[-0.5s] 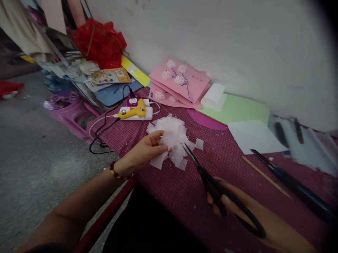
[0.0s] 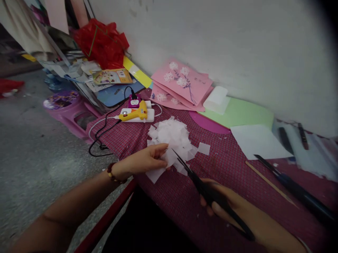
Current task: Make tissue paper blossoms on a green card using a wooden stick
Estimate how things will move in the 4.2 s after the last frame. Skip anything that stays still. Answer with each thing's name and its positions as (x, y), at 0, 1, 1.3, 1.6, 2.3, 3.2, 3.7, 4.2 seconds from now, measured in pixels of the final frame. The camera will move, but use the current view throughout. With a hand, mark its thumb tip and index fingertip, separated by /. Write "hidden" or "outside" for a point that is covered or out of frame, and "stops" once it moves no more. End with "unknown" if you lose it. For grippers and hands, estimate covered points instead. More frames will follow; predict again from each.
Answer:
black scissors: (207, 191) (207, 186) (212, 182) (213, 182) (207, 181) (207, 185) (200, 178) (207, 167)
small white tissue strip: (167, 159) (167, 160) (170, 152) (171, 144) (174, 152) (173, 143) (173, 150) hidden
left hand: (169, 168)/(178, 157) (180, 158)/(172, 161) (177, 154)/(174, 161) (176, 143)/(174, 150) (180, 157)/(174, 166) (174, 144)/(169, 145) (175, 152)/(170, 154) (165, 136)/(168, 116)
right hand: (208, 203)/(194, 183) (213, 194)/(201, 190) (213, 185)/(205, 193) (221, 192)/(203, 188) (213, 191)/(199, 194) (215, 197)/(198, 195) (206, 186)/(197, 191) (224, 174)/(197, 171)

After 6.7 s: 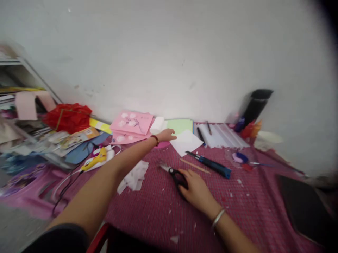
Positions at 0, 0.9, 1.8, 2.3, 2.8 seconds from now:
black scissors: (176, 175) (179, 179) (181, 165) (191, 187) (232, 165)
large white tissue sheet: (186, 142) (162, 106) (151, 126) stops
left hand: (175, 138)/(174, 135) (157, 107)/(157, 100) (138, 151)/(142, 149) (122, 214)/(128, 206) (125, 205)/(131, 199)
right hand: (182, 186)/(177, 171) (184, 192)/(180, 173) (184, 174)/(182, 164) (190, 193)/(195, 188) (230, 168)/(231, 162)

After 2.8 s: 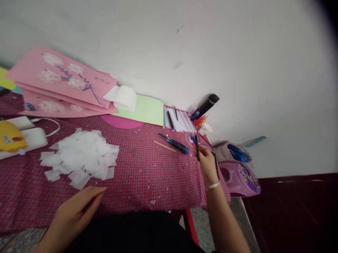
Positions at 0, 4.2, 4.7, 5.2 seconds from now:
black scissors: (197, 147) (186, 122) stops
light green card: (145, 110) hidden hidden (162, 177)
left hand: (100, 201)/(105, 191) (120, 197)/(124, 186) (101, 179)/(105, 171) (138, 212)/(149, 210)

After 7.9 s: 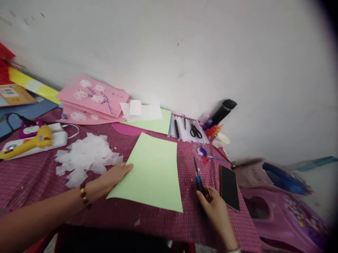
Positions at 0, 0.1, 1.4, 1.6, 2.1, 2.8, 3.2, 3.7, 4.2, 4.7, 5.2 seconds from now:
light green card: (152, 171) (151, 172) (150, 160) stops
blue and black utility knife: (199, 183) (197, 180) (182, 154) stops
wooden stick: (207, 190) (205, 187) (178, 154) (175, 154) (181, 153) (171, 158) (176, 153) (169, 156) (180, 163) stops
left hand: (137, 165)/(138, 173) (137, 163)/(140, 165) (148, 202)/(152, 200) (148, 196)/(151, 196) (147, 205)/(157, 188) (145, 227)/(159, 227) (146, 193)/(155, 178) (145, 184)/(152, 169) stops
right hand: (199, 190)/(199, 188) (197, 188)/(198, 186) (175, 156)/(172, 155) (176, 160)/(173, 151) (181, 153)/(179, 149) (173, 162)/(169, 162) (176, 151)/(174, 152) (167, 159)/(163, 158) (181, 158)/(175, 155) (184, 156)/(181, 149) (224, 158)/(220, 155)

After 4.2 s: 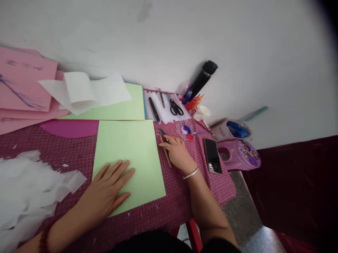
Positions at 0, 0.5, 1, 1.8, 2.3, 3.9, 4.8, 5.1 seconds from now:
thin blue paintbrush: (201, 133) (201, 133) (201, 133) (199, 133) (196, 138) hidden (198, 152) (198, 152)
slim dark patterned pen: (162, 98) (162, 98) (162, 98) (162, 98) (162, 98) (159, 99) (136, 160) (156, 144)
right hand: (167, 147)/(159, 145) (169, 142)/(164, 135) (207, 133)/(202, 130) (199, 133)/(200, 135) (196, 146)/(198, 143) (158, 104)/(160, 99) (153, 173)/(152, 167) (155, 154)/(153, 151)

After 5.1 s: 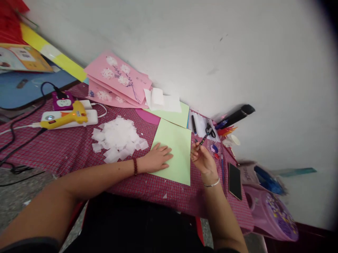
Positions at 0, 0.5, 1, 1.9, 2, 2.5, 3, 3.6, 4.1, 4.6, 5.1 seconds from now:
slim dark patterned pen: (203, 140) (209, 137) (204, 125) (205, 129) stops
black marker with blue tip: (194, 125) (194, 125) (194, 125) (178, 138) (170, 145) (101, 132) (141, 152) (163, 164) (183, 156) (194, 140) (183, 141)
black marker cap: hidden hidden hidden hidden hidden (174, 185) (174, 177) (175, 160) (177, 163) (178, 165) hidden
left hand: (168, 165)/(173, 156) (166, 158)/(168, 150) (165, 158)/(168, 150) (172, 156)/(174, 143) (174, 149)/(176, 146) (81, 114)/(100, 139) (137, 130)/(136, 149) (170, 159)/(174, 153) (181, 164)/(189, 157) (173, 173)/(181, 163) (177, 175)/(183, 174)
right hand: (199, 146)/(197, 145) (200, 143)/(196, 148) (203, 130)/(204, 129) (186, 146)/(181, 149) (180, 157)/(175, 160) (175, 183)/(178, 198) (176, 176)/(171, 179) (178, 167)/(176, 152) (184, 161)/(184, 148) (194, 136)/(192, 137) (184, 137)/(181, 137)

